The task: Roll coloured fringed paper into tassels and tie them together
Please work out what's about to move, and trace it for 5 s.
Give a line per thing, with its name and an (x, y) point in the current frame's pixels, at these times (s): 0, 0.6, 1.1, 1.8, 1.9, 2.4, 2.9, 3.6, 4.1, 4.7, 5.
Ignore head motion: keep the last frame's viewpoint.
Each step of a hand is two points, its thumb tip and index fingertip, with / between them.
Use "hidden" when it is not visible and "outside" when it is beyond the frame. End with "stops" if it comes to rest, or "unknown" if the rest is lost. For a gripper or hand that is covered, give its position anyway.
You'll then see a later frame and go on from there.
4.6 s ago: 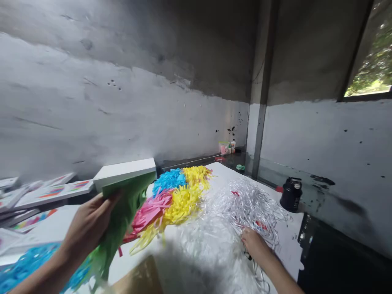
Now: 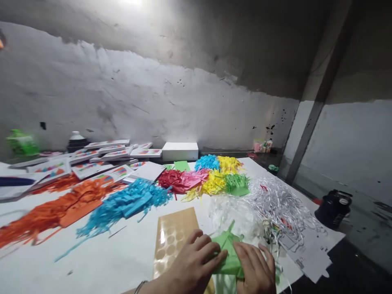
green fringed paper tassel: (228, 255) outside outside outside outside outside outside outside outside outside outside
left hand: (220, 266)/(229, 258) (151, 260)/(164, 238) outside outside outside outside outside outside outside outside outside
right hand: (249, 263)/(235, 245) outside/(195, 287) (220, 293)/(203, 269) outside outside outside outside outside outside outside/(173, 293) outside

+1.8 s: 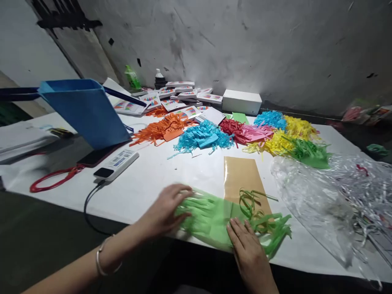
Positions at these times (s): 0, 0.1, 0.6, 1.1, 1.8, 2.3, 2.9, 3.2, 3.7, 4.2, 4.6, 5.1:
green fringed paper tassel: (224, 222) (221, 222) (227, 224) (228, 224) (227, 220) (227, 216) (231, 215) (228, 216) (231, 221) (229, 220) stops
left hand: (192, 216)/(198, 200) (203, 238)/(213, 224) (216, 243)/(220, 239) (217, 230)/(222, 237) (210, 228)/(219, 230) (215, 210)/(213, 217) (220, 217)/(220, 218) (221, 219)/(224, 220) (220, 227)/(226, 225) (217, 212)/(216, 219) (221, 218)/(223, 213) (220, 217)/(224, 220)
right hand: (238, 241)/(226, 226) (234, 246)/(227, 229) (246, 252)/(237, 246) (233, 245)/(232, 227) (247, 236)/(235, 226) (240, 215)/(238, 217) (242, 209)/(241, 208) (235, 227)/(226, 220) (240, 232)/(230, 223) (245, 221)/(244, 227) (239, 226)/(233, 227) (233, 221)/(229, 222)

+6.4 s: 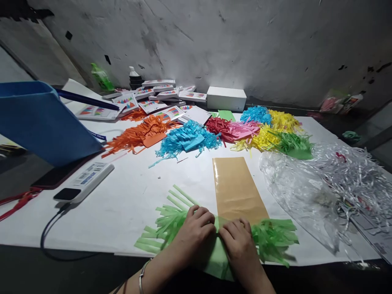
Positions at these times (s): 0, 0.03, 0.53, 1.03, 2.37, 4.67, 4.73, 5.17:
green fringed paper tassel: (218, 232) (218, 233) (225, 230) (223, 232) (291, 245) hidden hidden (272, 272)
left hand: (215, 228)/(214, 234) (214, 228)/(214, 234) (209, 222)/(211, 228) (208, 224)/(210, 228) unknown
right hand: (226, 233)/(221, 237) (227, 234)/(222, 238) (242, 226)/(237, 233) (241, 228)/(237, 235) outside unknown

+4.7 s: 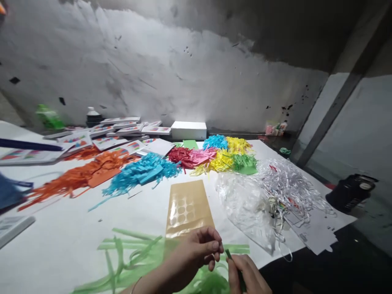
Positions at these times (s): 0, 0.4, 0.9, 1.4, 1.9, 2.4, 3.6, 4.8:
green fringed paper tassel: hidden outside outside (133, 288) (58, 269) stops
green fringed paper tassel: (156, 260) (156, 260) (156, 260) (156, 260) (140, 266) (158, 266) (148, 257) (152, 283)
left hand: (222, 246)/(219, 246) (198, 271)/(194, 274) (189, 285)/(190, 289) (116, 237)/(119, 237) (146, 288)/(153, 276) outside/(168, 287) (158, 261)/(161, 263) outside

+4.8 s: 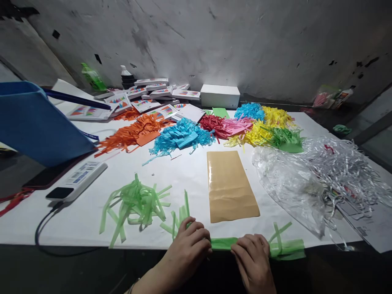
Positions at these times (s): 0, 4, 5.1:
green fringed paper tassel: (223, 243) (325, 247) (277, 252)
left hand: (210, 242)/(210, 250) (319, 203)/(301, 202) (280, 232)/(269, 230)
right hand: (239, 251)/(232, 250) (321, 229)/(305, 224) (272, 234)/(265, 243)

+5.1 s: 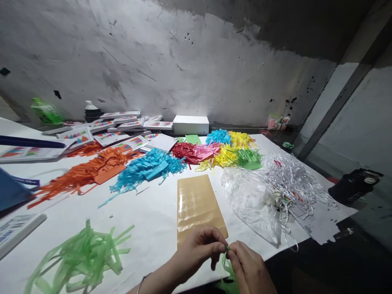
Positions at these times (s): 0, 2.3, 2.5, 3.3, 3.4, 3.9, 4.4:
green fringed paper tassel: (228, 270) hidden hidden hidden hidden (112, 225) (112, 225)
stack of yellow fringed paper: (225, 157) (225, 157) (226, 154) (213, 191) (206, 197) (195, 213) (198, 215)
left hand: (229, 248)/(225, 250) (221, 166)/(221, 163) (222, 167)/(222, 164) (214, 161)/(215, 166) (209, 170)/(209, 174) (196, 191)/(194, 194) (199, 192)/(199, 195)
right hand: (229, 254)/(226, 266) (279, 198)/(272, 196) (274, 195)/(268, 196) (217, 166)/(211, 165) (212, 173)/(205, 175) (205, 192)/(201, 193) (206, 199)/(205, 202)

